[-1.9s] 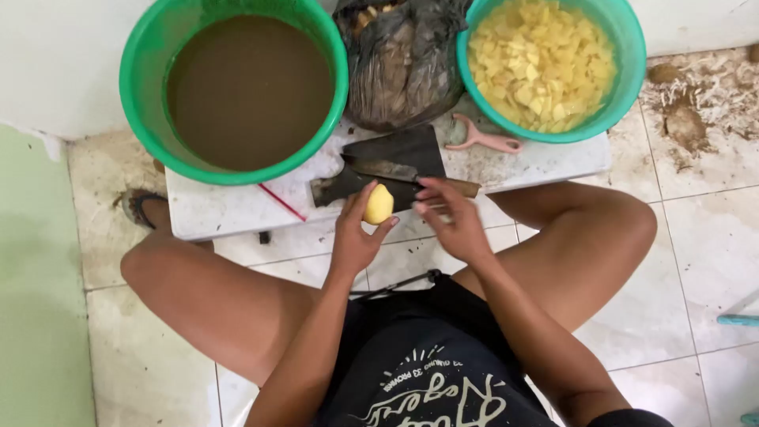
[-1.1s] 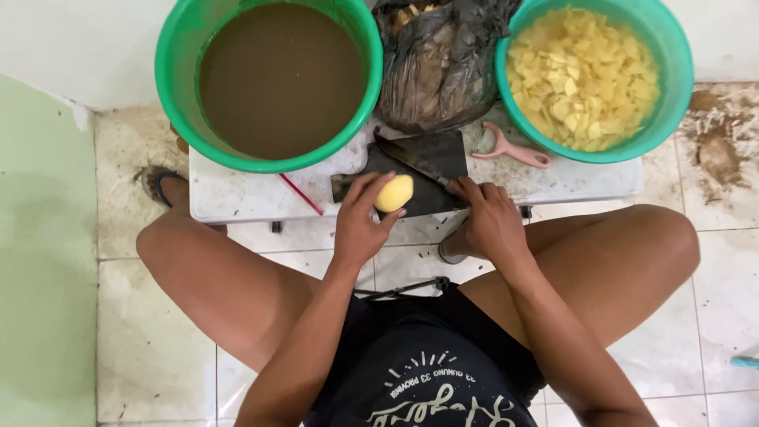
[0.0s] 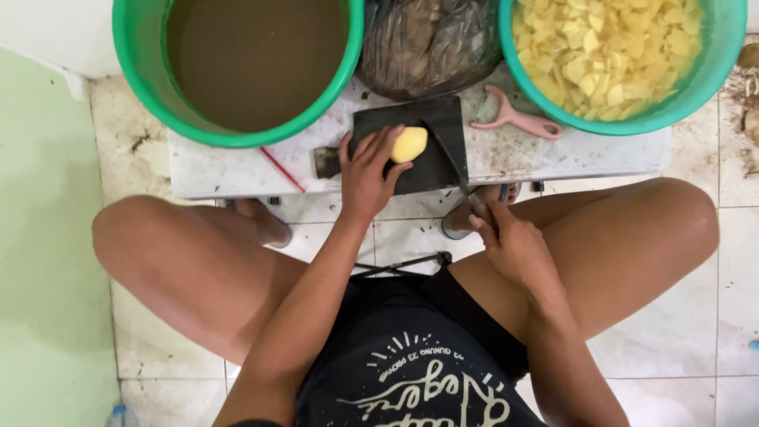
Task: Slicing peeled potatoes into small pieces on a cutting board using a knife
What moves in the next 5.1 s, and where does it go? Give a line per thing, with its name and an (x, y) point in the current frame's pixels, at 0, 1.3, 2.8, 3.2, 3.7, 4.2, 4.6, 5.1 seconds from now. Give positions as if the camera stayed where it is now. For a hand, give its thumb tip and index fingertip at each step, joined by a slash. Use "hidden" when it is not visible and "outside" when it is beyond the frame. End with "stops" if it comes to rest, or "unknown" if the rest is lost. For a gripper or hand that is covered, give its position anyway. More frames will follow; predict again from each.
kitchen knife with wooden handle: (458, 178) (470, 130) (408, 183) (410, 194) (399, 165) stops
left hand: (411, 161)/(401, 126) (403, 159)/(389, 127) (397, 159)/(387, 131) (398, 161)/(386, 130) (391, 156)/(380, 125) (393, 156)/(381, 126) (392, 158)/(380, 131) (396, 162)/(379, 131)
right hand: (476, 222)/(485, 206) (461, 191)/(465, 175) (418, 232)/(428, 215) (418, 246)/(433, 230) (407, 213)/(420, 200) (407, 206)/(420, 193) stops

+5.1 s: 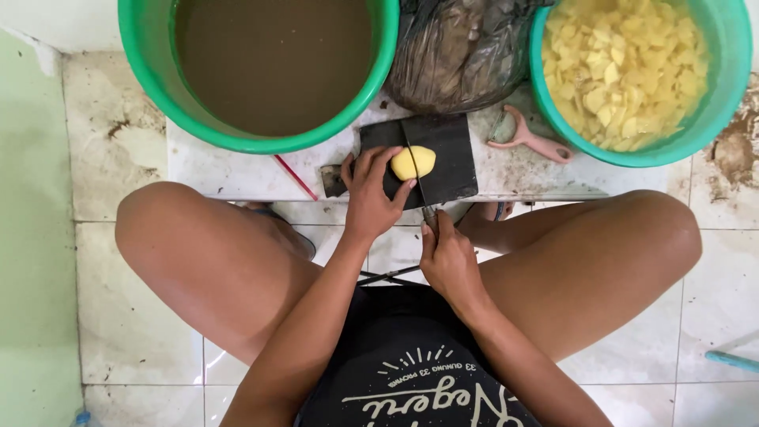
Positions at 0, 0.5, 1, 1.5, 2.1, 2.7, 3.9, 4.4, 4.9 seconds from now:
kitchen knife with wooden handle: (419, 183) (422, 177) (424, 188) (474, 189) (475, 194) (471, 200) (446, 201) (448, 211) (444, 205)
peeled yellow potato: (413, 163) (403, 161) (403, 162) (392, 163) (393, 161) (394, 158) hidden hidden hidden
left hand: (413, 179)/(399, 147) (413, 179)/(398, 147) (412, 175)/(396, 146) (395, 177)/(393, 150) (434, 173)/(426, 142) (429, 173)/(417, 148) (417, 164)/(419, 147) stops
right hand: (427, 226)/(436, 212) (424, 223)/(435, 222) (431, 231)/(441, 221) (485, 242)/(484, 233) (486, 240)/(486, 239) (482, 242)/(481, 244) (455, 250)/(463, 233) (455, 265)/(466, 249) (452, 258)/(459, 246)

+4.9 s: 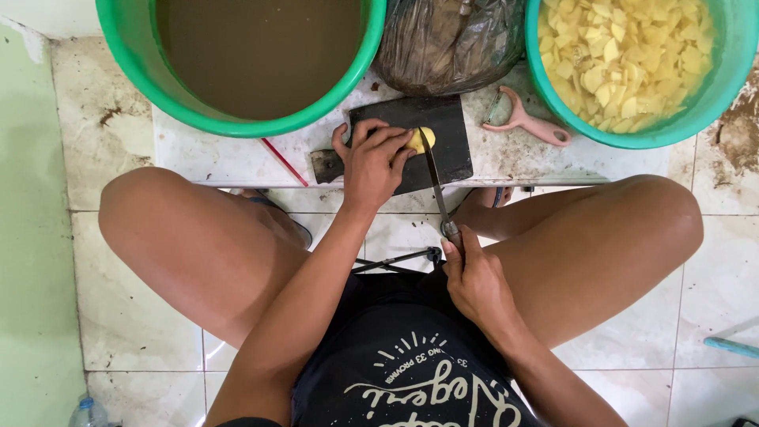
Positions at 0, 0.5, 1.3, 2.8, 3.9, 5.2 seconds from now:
kitchen knife with wooden handle: (436, 190) (430, 176) (436, 207) (458, 201) (437, 193) (425, 182)
right hand: (444, 243)/(453, 231) (434, 223)/(446, 211) (440, 265)/(456, 252) (463, 243)/(465, 231) (443, 243)/(451, 224) (423, 222)/(437, 214)

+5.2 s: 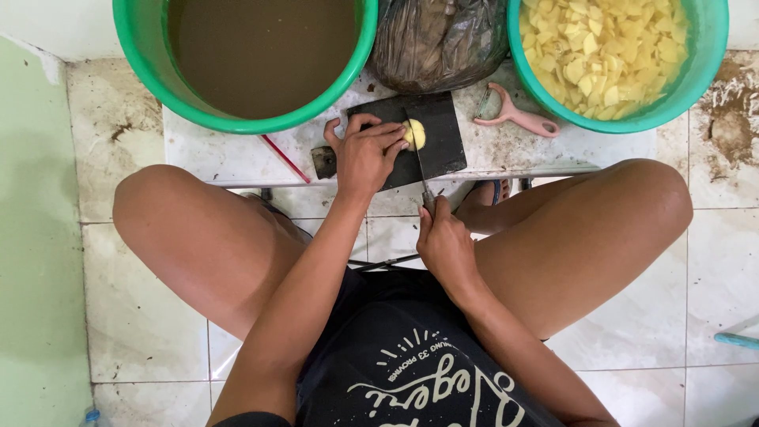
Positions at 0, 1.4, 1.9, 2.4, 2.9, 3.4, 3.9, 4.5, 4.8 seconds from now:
kitchen knife with wooden handle: (422, 173) (423, 178) (427, 187) (423, 170) (447, 190) (438, 203) (432, 203) (418, 192) (412, 189)
left hand: (403, 137)/(404, 128) (411, 144)/(415, 119) (417, 126)/(409, 126) (393, 146)/(389, 120) (403, 148)/(400, 125) (404, 145)/(401, 122) (376, 157)/(369, 128) (377, 155)/(374, 125) (376, 151)/(376, 126)
right hand: (422, 211)/(435, 204) (426, 214)/(438, 202) (427, 214)/(436, 202) (429, 214)/(436, 200) (452, 233)/(458, 221) (442, 253)/(448, 240) (439, 255)/(444, 235) (426, 234)/(434, 218) (422, 236)/(429, 219)

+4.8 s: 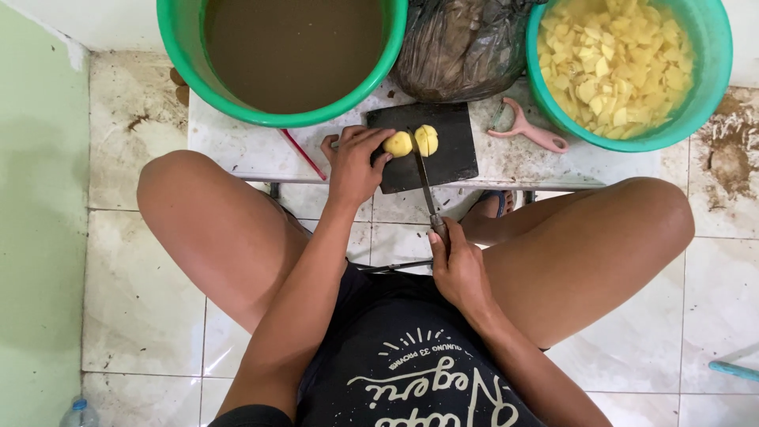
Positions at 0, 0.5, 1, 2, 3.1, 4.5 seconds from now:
kitchen knife with wooden handle: (426, 190) (417, 185) (418, 184) (412, 174) (415, 170) (424, 181)
right hand: (433, 235)/(439, 221) (422, 228)/(431, 216) (422, 223)/(430, 220) (416, 213)/(428, 221) (420, 211)/(428, 208) (427, 223)/(436, 216)

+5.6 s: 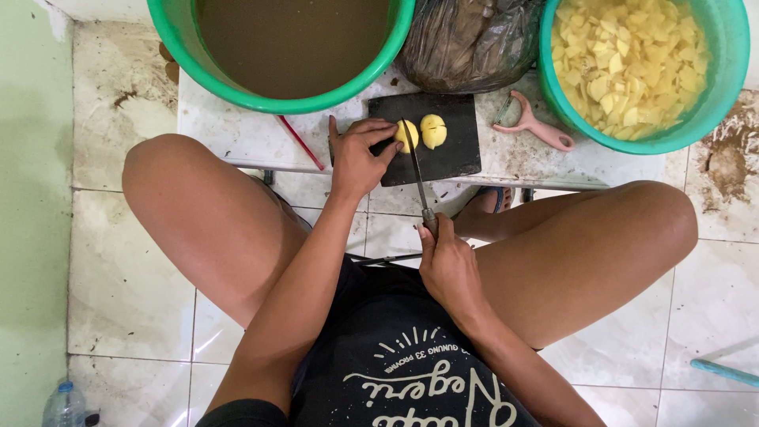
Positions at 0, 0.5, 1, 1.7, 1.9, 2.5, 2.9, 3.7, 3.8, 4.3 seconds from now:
kitchen knife with wooden handle: (420, 184) (422, 185) (420, 180) (416, 168) (416, 166) (413, 166) (415, 167) (469, 180) (470, 178) (464, 183)
peeled yellow potato: (406, 135) (407, 135) (407, 135) (406, 136) (406, 136) (405, 135) (406, 135) (398, 127) (391, 111) (384, 107)
left hand: (400, 140)/(399, 125) (399, 140)/(398, 126) (400, 138)/(401, 121) (399, 138)/(399, 124) (398, 138)/(398, 126) (399, 141)/(397, 125) (397, 141)/(395, 125) (405, 147)/(399, 110) (398, 132)/(390, 93) (441, 152)/(445, 107)
right hand: (422, 228)/(434, 218) (423, 227)/(436, 219) (422, 225)/(436, 223) (414, 212)/(429, 216) (416, 211)/(431, 216) (413, 208)/(431, 210) (416, 206)/(430, 207) (473, 221)/(469, 222) stops

